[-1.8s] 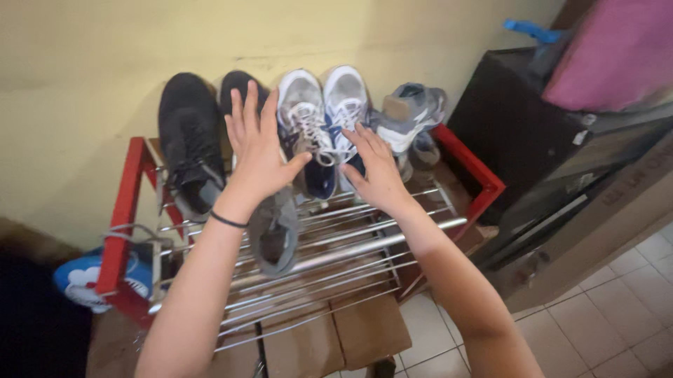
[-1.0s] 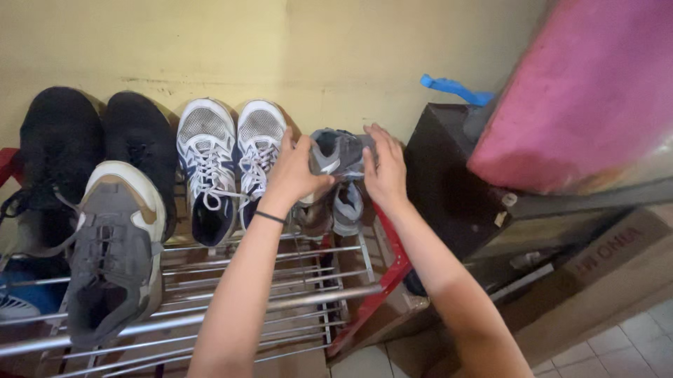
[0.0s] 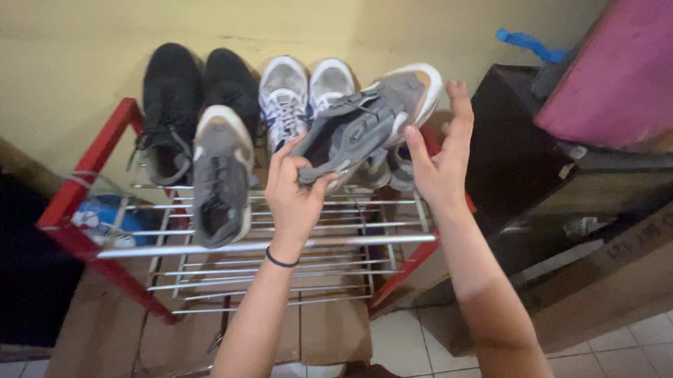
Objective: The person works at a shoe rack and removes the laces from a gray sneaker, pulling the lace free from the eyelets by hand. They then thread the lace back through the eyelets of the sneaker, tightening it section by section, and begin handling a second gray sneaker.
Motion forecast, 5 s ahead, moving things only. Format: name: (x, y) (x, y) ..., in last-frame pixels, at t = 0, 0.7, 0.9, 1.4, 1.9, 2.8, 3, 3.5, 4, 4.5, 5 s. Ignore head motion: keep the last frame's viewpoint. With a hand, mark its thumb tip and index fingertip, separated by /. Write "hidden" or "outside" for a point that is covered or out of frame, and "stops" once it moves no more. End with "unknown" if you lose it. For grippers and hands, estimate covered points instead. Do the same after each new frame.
gray sneaker with white and tan toe: (366, 124) (176, 178) (178, 183) (322, 181) (320, 191) (322, 196) (344, 196) (386, 163) (322, 194) (327, 194) (313, 213)
gray shoelace: (363, 103) (345, 148) (340, 159) (332, 181) (321, 185) (318, 208) (317, 239) (323, 212) (279, 238) (256, 225) (287, 214)
left hand: (332, 173)/(307, 167) (185, 234)/(148, 231) (214, 263)/(176, 272) (271, 256)/(262, 229) (300, 211)/(293, 195) (307, 231)/(306, 230) (311, 254)/(304, 251) (293, 233)/(290, 229) (264, 251)/(270, 250) (205, 253)/(212, 252) (270, 218)/(277, 217)
right hand: (411, 129)/(457, 84) (236, 242)/(288, 167) (224, 267)/(282, 183) (352, 226)/(365, 180) (341, 221)/(347, 176) (347, 227)/(352, 187) (365, 228)/(374, 191) (408, 204)/(431, 155) (347, 219)/(353, 181) (350, 220)/(355, 181) (328, 213)/(340, 164)

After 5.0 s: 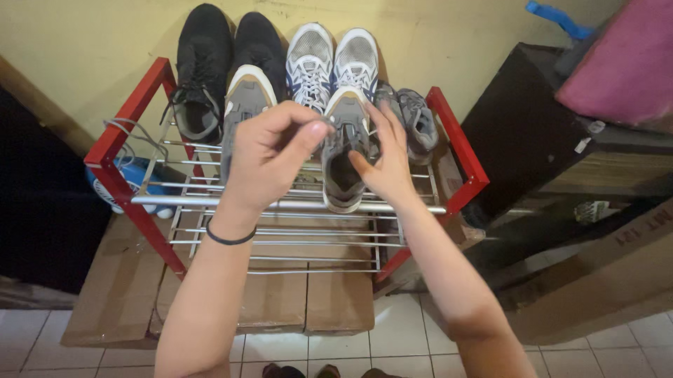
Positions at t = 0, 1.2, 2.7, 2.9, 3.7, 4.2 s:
gray sneaker with white and tan toe: (346, 149) (291, 125) (340, 169) (342, 167) (338, 135) (329, 139)
gray shoelace: (334, 128) (245, 14) (346, 161) (346, 160) (360, 170) (346, 160)
left hand: (319, 129)/(324, 131) outside/(245, 9) (354, 142)/(355, 137) (359, 140)/(359, 138) (321, 119)/(330, 112) (311, 144)/(332, 131)
right hand: (356, 158)/(371, 109) (235, 26)/(235, 22) (363, 160)/(362, 92) (360, 159)/(364, 109) (353, 146)/(367, 111) (343, 159)/(348, 152)

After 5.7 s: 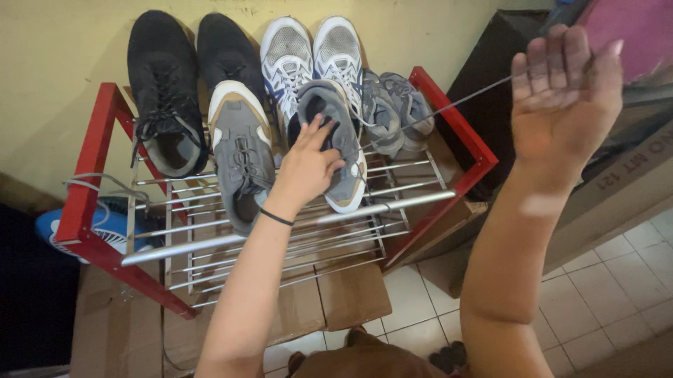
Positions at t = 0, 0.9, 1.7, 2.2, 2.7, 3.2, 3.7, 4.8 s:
gray shoelace: (436, 111) (364, 160) (355, 171) (349, 169) (348, 169) (349, 167) stops
left hand: (343, 165)/(336, 160) (342, 149)/(333, 129) (336, 144)/(328, 126) (337, 145)/(329, 128) (336, 145)/(329, 130) (336, 156)/(332, 131) (338, 155)/(333, 133) (342, 157)/(335, 133)
right hand: (622, 52)/(575, 36) (370, 122)/(382, 102) (345, 165)/(350, 165) (344, 168)/(350, 170) (345, 166)/(349, 168) (349, 164)/(353, 166) (349, 165)/(353, 167) (351, 152)/(354, 145)

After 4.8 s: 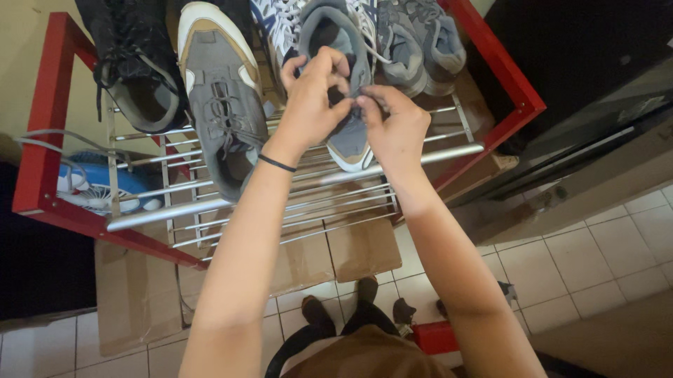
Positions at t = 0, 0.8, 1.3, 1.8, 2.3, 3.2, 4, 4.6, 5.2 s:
gray shoelace: (360, 110) (403, 75) (421, 36) outside (374, 112) (420, 91) (369, 127) (374, 103) (344, 133)
left hand: (351, 104)/(342, 71) (354, 100)/(351, 79) (350, 97)/(345, 81) (350, 96)/(345, 80) (354, 98)/(351, 83) (383, 136)/(376, 108) (348, 144)/(335, 142) (300, 121)/(313, 91) (306, 113)/(329, 82)
right hand: (362, 97)/(365, 88) outside unknown

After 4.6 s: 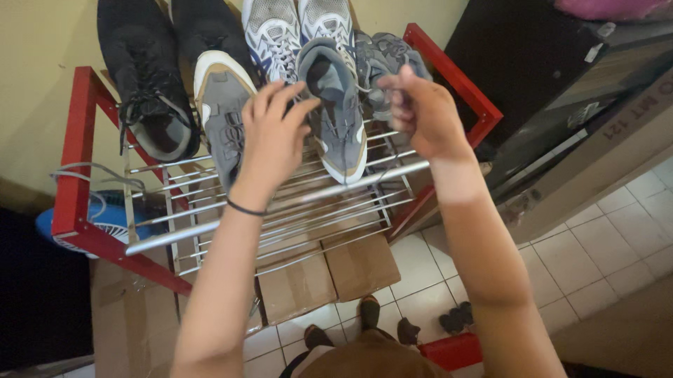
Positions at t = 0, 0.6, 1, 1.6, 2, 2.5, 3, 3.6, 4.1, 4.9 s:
gray shoelace: (368, 113) (344, 143) (340, 145) (337, 137) (332, 129) (324, 129) (322, 129) (301, 96) (267, 67) (347, 122)
left hand: (307, 134)/(318, 107) (311, 128)/(330, 99) (314, 122)/(323, 113) (317, 125)/(319, 113) (314, 123)/(317, 114) (311, 120)/(313, 111) (311, 120)/(318, 111) (239, 49)/(243, 42) outside (336, 122)/(326, 115)
right hand: (406, 74)/(389, 86) (340, 121)/(336, 116) (333, 133)/(337, 130) (336, 134)/(340, 134) (329, 128)/(333, 126) (322, 129)/(331, 124) (325, 127)/(330, 122) (338, 118)/(341, 99) (378, 88)/(351, 82) (366, 113)/(373, 96)

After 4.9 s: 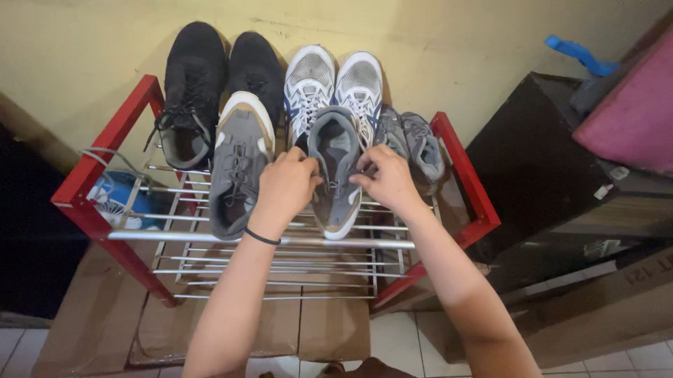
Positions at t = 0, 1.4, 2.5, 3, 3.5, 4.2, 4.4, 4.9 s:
gray sneaker with white and tan toe: (335, 171) (329, 170) (315, 173) (315, 173) (316, 169) (311, 162) stops
gray shoelace: (331, 184) (354, 167) (341, 185) (361, 191) (319, 177) (305, 184) (306, 183) (307, 178)
left hand: (321, 181)/(314, 172) (342, 175)/(339, 165) (295, 189)/(294, 191) (321, 241)/(333, 226) (299, 168)/(302, 168) (301, 163)/(299, 158) stops
right hand: (353, 181)/(362, 167) (366, 158)/(367, 152) (396, 172)/(393, 189) (412, 158)/(402, 165) (326, 165)/(328, 156) (312, 183)/(319, 187) (313, 182)/(318, 184) (311, 176)/(315, 179)

